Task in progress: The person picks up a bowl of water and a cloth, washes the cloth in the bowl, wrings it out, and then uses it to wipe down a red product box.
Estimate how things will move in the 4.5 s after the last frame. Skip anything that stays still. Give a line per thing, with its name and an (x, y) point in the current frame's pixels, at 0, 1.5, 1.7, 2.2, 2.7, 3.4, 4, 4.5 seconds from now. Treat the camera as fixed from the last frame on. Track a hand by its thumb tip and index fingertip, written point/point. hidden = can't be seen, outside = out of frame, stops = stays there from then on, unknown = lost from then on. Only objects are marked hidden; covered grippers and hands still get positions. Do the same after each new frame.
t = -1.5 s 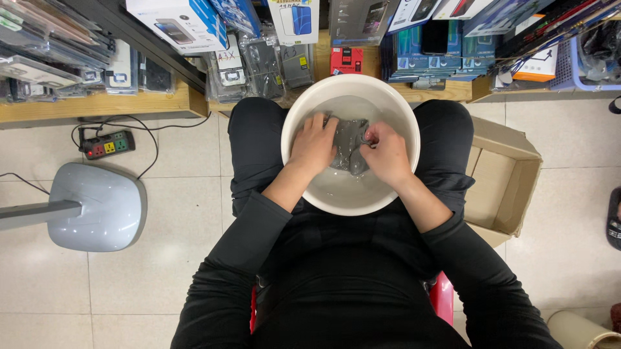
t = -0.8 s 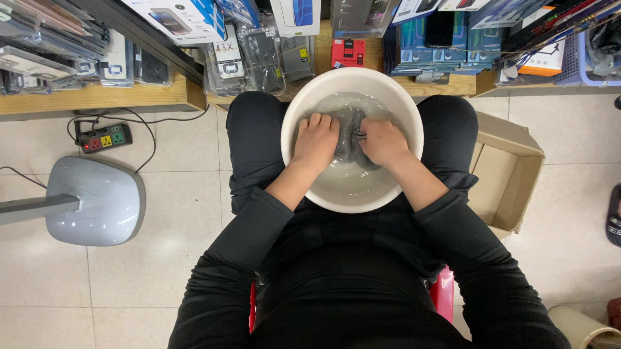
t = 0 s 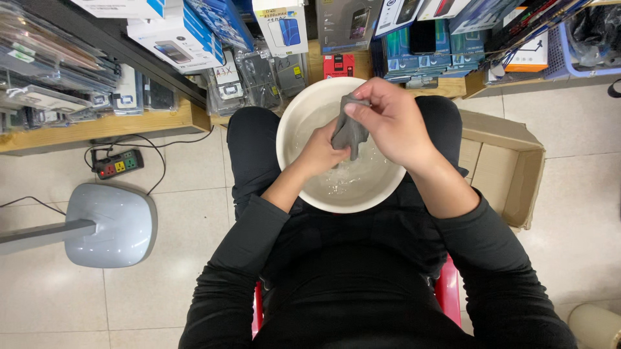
gray cloth: (349, 127) (344, 144) (351, 154) (346, 143) (331, 135) (339, 136) (348, 147) (330, 133)
left hand: (357, 152)/(352, 118) (331, 143)/(334, 113) (337, 161)/(358, 131) (331, 130)/(332, 129) (332, 143)/(331, 148) (328, 144)/(331, 134) (339, 136)/(340, 133) (334, 143)/(332, 145)
right hand: (354, 107)/(353, 101) (337, 151)/(336, 146) (336, 159)/(331, 153) (333, 159)/(342, 153) (338, 133)/(345, 138) (345, 143)/(347, 141) (333, 169)/(350, 161) (339, 127)/(345, 131)

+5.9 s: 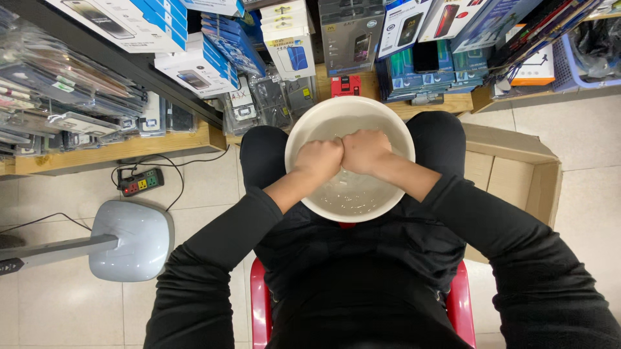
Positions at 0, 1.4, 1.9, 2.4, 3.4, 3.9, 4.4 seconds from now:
gray cloth: (343, 152) (341, 135) (346, 125) (348, 131) (350, 115) (377, 106) (349, 110)
left hand: (336, 154)/(334, 154) (342, 121)/(341, 147) (343, 113)/(336, 142) (346, 121)/(342, 146) (335, 133)/(324, 125) (357, 116)/(344, 116) (364, 108)/(329, 109)
right hand: (345, 149)/(355, 157) (337, 125)/(347, 128) (331, 106)/(353, 123) (337, 121)/(346, 130) (368, 101)/(365, 87) (380, 67)/(379, 43) (393, 61)/(376, 73)

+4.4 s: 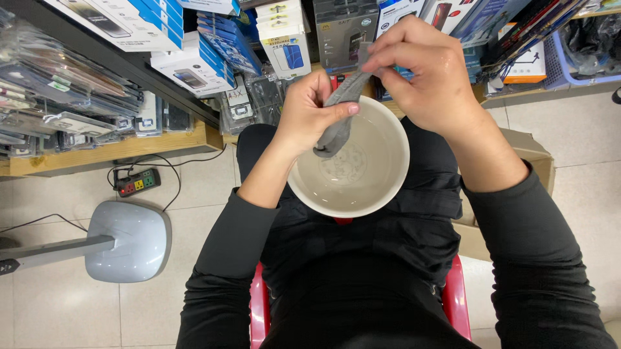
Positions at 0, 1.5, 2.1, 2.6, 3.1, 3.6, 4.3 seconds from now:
cream plastic bowl: (347, 156) (347, 156) (347, 156) (347, 156) (343, 158) (338, 153) (202, 158)
gray cloth: (342, 107) (324, 93) (393, 103) (471, 76) (460, 94) (451, 102) (419, 108)
left hand: (357, 106)/(323, 107) (353, 151)/(363, 127) (397, 138)/(386, 84) (326, 135)/(323, 113) (312, 124)/(317, 118) (293, 120)/(294, 116) (143, 167)/(144, 152)
right hand: (384, 59)/(367, 70) (324, 153)/(330, 106) (395, 111)/(380, 96) (531, 50)/(490, 7) (521, 79)/(495, 48) (495, 87)/(478, 64) (465, 86)/(437, 68)

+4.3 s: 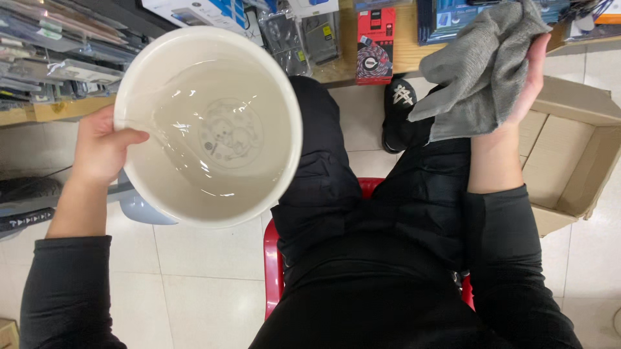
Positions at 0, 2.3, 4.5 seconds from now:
cream plastic bowl: (209, 127) (229, 129) (229, 129)
gray cloth: (477, 73) (366, 76) (339, 28)
left hand: (145, 138)/(144, 120) (242, 163)/(245, 172) unknown
right hand: (554, 44)/(516, 14) (392, 53)/(385, 33) (344, 43)/(344, 36)

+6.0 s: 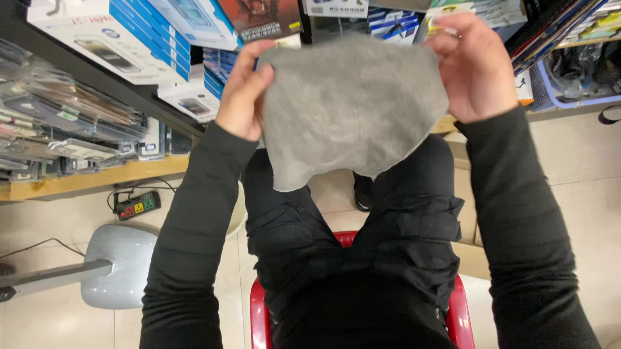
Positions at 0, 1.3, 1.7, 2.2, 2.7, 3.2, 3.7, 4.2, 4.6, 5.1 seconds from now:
gray cloth: (349, 109) (341, 114) (343, 111) (335, 97) (343, 114) (346, 93) (344, 114) (338, 104) (342, 93) (343, 87)
left hand: (278, 85)/(277, 64) (290, 96)/(289, 98) (288, 97)/(291, 99) (275, 86)/(276, 82) (282, 93)/(286, 93) (305, 101)/(300, 91) (311, 80)/(312, 93) (295, 98)/(298, 98) (298, 99)/(300, 81) (293, 91)/(289, 75)
right hand: (440, 63)/(420, 52) (393, 90)/(397, 89) (397, 90)/(393, 87) (393, 79)/(397, 75) (409, 91)/(404, 84) (400, 79)/(397, 62) (389, 71)/(386, 82) (382, 92)/(386, 95) (389, 86)/(387, 75) (392, 92)/(389, 66)

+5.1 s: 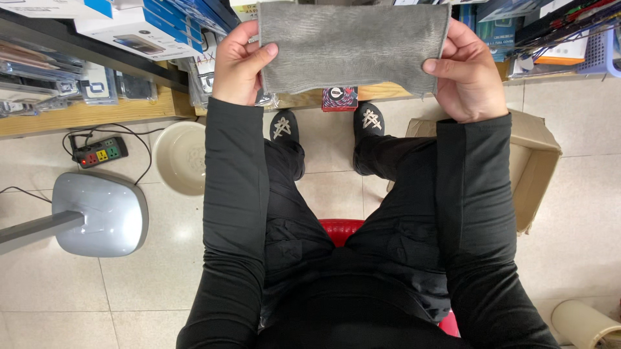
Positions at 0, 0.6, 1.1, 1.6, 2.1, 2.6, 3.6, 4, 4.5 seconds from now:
gray cloth: (352, 48) (348, 56) (349, 52) (350, 59) (355, 63) (355, 48) (352, 60) (357, 66) (353, 89)
left hand: (277, 47)/(271, 19) (275, 41)/(271, 32) (278, 57)/(273, 31) (276, 44)/(271, 30) (280, 52)/(274, 34) (280, 38)/(272, 38) (268, 34)/(269, 47) (292, 42)/(293, 56) (354, 74)/(348, 72)
right hand: (424, 65)/(428, 19) (423, 52)/(429, 34) (421, 66)/(425, 27) (423, 50)/(426, 40) (435, 45)/(439, 39) (439, 47)/(447, 44) (429, 44)/(435, 49) (423, 44)/(431, 53) (356, 82)/(363, 71)

